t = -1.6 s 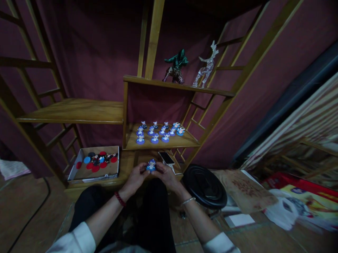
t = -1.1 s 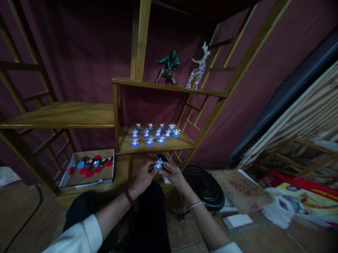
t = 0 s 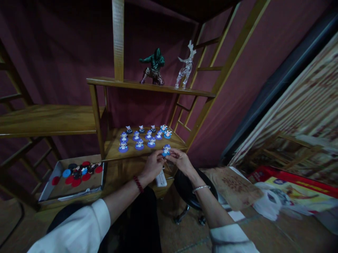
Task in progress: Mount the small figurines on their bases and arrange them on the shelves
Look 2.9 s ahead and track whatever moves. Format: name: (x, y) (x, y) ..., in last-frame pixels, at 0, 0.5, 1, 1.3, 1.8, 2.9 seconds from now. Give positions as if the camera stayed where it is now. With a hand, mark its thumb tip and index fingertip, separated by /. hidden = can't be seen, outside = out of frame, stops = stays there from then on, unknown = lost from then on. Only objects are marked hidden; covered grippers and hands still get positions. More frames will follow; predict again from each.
small figurine mounted on a light blue base: (166, 150) (166, 144) (165, 143) stops
right hand: (166, 157)/(166, 152) (167, 150)/(167, 144) (166, 147)/(165, 142) stops

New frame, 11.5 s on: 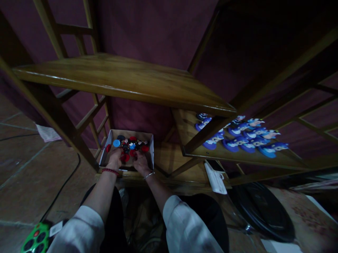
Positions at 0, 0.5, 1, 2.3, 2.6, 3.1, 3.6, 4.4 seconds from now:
small blue and white figurine: (133, 146) (133, 146) (133, 146) (126, 147) (123, 148) (119, 148) (117, 149) hidden
left hand: (124, 150)/(124, 148) (122, 151)/(121, 149) (122, 150)/(120, 147) (125, 148)/(124, 147) (123, 149)/(121, 146) (119, 149)/(117, 146) (118, 149)/(115, 146) (116, 149)/(114, 147)
right hand: (135, 159)/(132, 154) (134, 159)/(133, 152) (135, 149)/(135, 144) (130, 150)/(127, 147) (127, 151)/(122, 150) (123, 148)/(120, 148) (118, 146)/(115, 141) (116, 149)/(113, 147)

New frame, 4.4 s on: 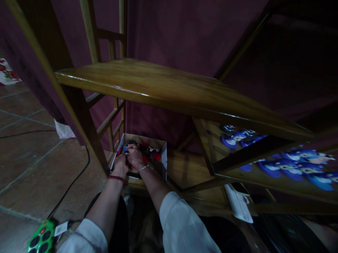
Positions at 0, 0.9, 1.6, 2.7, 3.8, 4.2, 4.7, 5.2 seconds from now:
round light blue base: (126, 149) (146, 161) (146, 166) (148, 170) (147, 168) (149, 168) stops
small blue and white figurine: hidden (139, 158) (143, 159) (147, 161) (149, 160) (150, 159) stops
left hand: (128, 155)/(126, 153) (139, 158)/(138, 155) (145, 161)/(144, 157) (147, 163)/(150, 158) (145, 163)/(147, 163) (147, 170)/(148, 164) stops
right hand: (127, 154)/(125, 152) (152, 165)/(146, 166) (151, 168)/(147, 165) (151, 162)/(150, 160) (152, 160)/(150, 160) (155, 160)/(154, 156) (155, 160)/(155, 157) (157, 160)/(156, 155)

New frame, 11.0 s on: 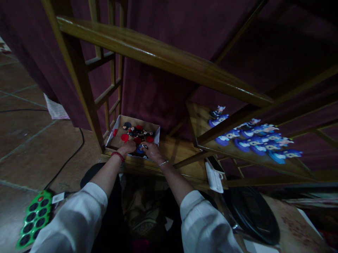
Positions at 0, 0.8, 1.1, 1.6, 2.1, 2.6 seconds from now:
round light blue base: (140, 150) (141, 149) (142, 149) (142, 148) (141, 143) (142, 141)
small blue and white figurine: (144, 147) (144, 145) (144, 145) (145, 143) (146, 139) (146, 138)
right hand: (142, 149)/(140, 144) (144, 147)/(142, 143) (145, 147)/(143, 142) (144, 145)/(144, 141) (145, 141)/(145, 136) (146, 140)/(145, 134)

